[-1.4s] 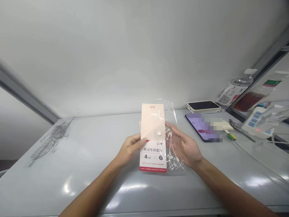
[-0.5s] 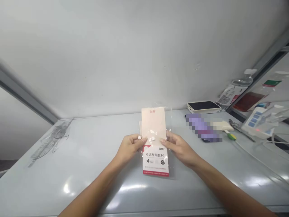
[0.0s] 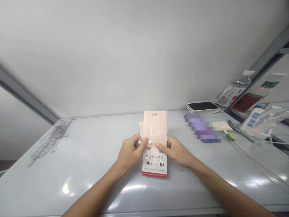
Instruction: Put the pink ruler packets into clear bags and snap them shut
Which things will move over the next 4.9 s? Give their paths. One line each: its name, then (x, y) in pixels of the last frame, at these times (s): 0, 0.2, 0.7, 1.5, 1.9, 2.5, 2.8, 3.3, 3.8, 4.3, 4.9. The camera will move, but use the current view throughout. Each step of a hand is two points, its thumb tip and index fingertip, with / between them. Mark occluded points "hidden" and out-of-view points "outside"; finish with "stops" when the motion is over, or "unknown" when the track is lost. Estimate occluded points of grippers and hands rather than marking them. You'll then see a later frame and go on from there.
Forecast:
left hand: (147, 141)/(140, 149) (150, 144)/(148, 148) (147, 143)/(147, 146) (152, 146)/(150, 146) (153, 147)/(154, 151) (144, 135)/(143, 145) (138, 134)/(137, 136) (147, 144)/(147, 148) (144, 142)/(144, 147) (147, 144)/(140, 150) (142, 137)/(141, 145)
right hand: (157, 145)/(151, 143) (159, 142)/(152, 142) (158, 142)/(154, 140) (159, 148)/(149, 146) (158, 149)/(148, 148) (157, 142)/(153, 141) (161, 137)/(163, 140) (157, 148)/(160, 155) stops

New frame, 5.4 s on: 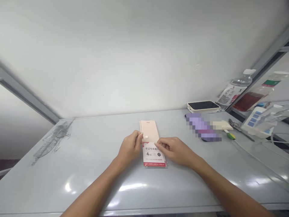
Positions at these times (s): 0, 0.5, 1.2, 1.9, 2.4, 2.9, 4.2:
pink ruler packet: (152, 142) (152, 142) (152, 142) (152, 142) (155, 132) (156, 148) (160, 158)
clear snap bag: (152, 142) (152, 142) (152, 142) (152, 142) (155, 132) (157, 147) (161, 158)
left hand: (142, 135)/(141, 142) (142, 137)/(141, 144) (142, 137)/(140, 144) (146, 142)/(141, 150) (146, 137)/(143, 144) (151, 143)/(147, 150) (151, 157)/(151, 160)
right hand: (158, 145)/(162, 153) (158, 146)/(161, 153) (158, 145)/(161, 153) (160, 142)/(165, 150) (160, 136)/(160, 131) (155, 147)/(153, 148) (157, 154)/(156, 160)

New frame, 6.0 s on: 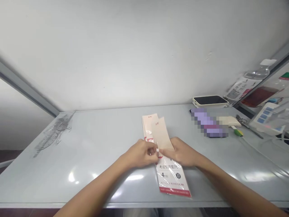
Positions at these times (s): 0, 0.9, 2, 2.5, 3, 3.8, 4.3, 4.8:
pink ruler packet: (166, 156) (166, 149) (173, 129) (179, 128) (180, 133) (130, 131) (132, 128) (132, 128)
pink ruler packet: (148, 131) (148, 131) (148, 131) (148, 131) (148, 131) (148, 131) (157, 136) (162, 137)
clear snap bag: (167, 156) (167, 152) (169, 131) (173, 133) (175, 139) (186, 133) (187, 128) (187, 128)
left hand: (155, 157)/(152, 160) (157, 156)/(156, 159) (147, 134)/(147, 139) (153, 136)/(156, 141) (158, 139)/(158, 144) (122, 128)/(118, 132) (155, 137)/(146, 141) (153, 139)/(149, 146)
right hand: (161, 151)/(158, 155) (162, 152)/(164, 156) (167, 137)/(159, 136) (167, 139)/(161, 139) (166, 139)/(161, 140) (177, 126)/(180, 124) (176, 123)/(177, 118) (162, 137)/(158, 138)

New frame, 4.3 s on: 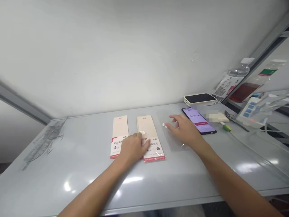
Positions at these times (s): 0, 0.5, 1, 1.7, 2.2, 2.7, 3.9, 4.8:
pink ruler packet: (149, 137) (154, 138) (155, 144) (156, 149) (153, 145) (151, 134) (146, 134) (134, 133)
clear snap bag: (150, 137) (154, 139) (156, 146) (157, 152) (155, 147) (154, 133) (157, 131) (173, 125)
left hand: (148, 139)/(140, 143) (145, 141)/(143, 148) (146, 146)/(145, 147) (147, 152)/(146, 157) (146, 144)/(145, 151) (141, 138)/(140, 129) (140, 131)/(142, 134) (130, 125)/(131, 126)
right hand: (167, 124)/(169, 118) (154, 139)/(150, 140) (157, 147)/(155, 152) (158, 151)/(166, 156) (154, 145)/(155, 152) (157, 136)/(152, 130) (157, 132)/(158, 137) (172, 121)/(175, 127)

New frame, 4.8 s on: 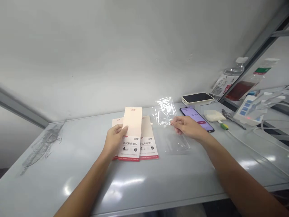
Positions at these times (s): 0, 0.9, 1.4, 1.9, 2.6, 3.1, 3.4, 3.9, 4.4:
pink ruler packet: (131, 134) (121, 135) stops
pink ruler packet: (147, 137) (147, 137) (147, 137) (147, 132) (155, 153) (155, 157) (153, 156) (154, 138) (136, 127)
clear snap bag: (172, 125) (176, 131) (175, 131) (175, 131) (175, 131) (175, 131) (175, 131) hidden hidden
clear snap bag: (148, 137) (148, 137) (148, 137) (147, 131) (156, 152) (155, 157) (153, 156) (154, 136) (162, 125)
left hand: (128, 126)/(129, 127) (118, 128)/(118, 124) (140, 137)/(132, 141) (137, 138)/(135, 145) (147, 151)/(146, 154) (149, 154)/(146, 159) (146, 151)/(144, 157) (138, 136)/(136, 132) (126, 126)/(127, 134)
right hand: (170, 122)/(174, 127) (171, 120)/(171, 118) (159, 129)/(157, 133) (152, 133)/(156, 126) (155, 147)/(159, 155) (155, 151)/(162, 157) (152, 150)/(156, 159) (154, 137)/(151, 140) (163, 124)/(162, 126)

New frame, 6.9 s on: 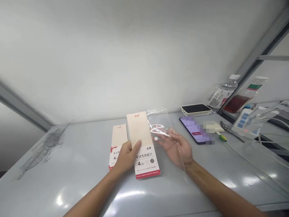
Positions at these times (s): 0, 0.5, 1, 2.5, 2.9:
pink ruler packet: (142, 145) (144, 149) (140, 144) (150, 151) (151, 148)
clear snap bag: (166, 143) (168, 144) (163, 144) (153, 150) (152, 146)
left hand: (141, 142)/(143, 149) (143, 144)/(144, 153) (140, 141)/(139, 144) (144, 146)/(138, 154) (141, 145)/(136, 154)
right hand: (171, 133)/(172, 137) (174, 135)/(167, 119) (163, 135)/(150, 130) (152, 145)/(147, 143) (151, 146)/(148, 141)

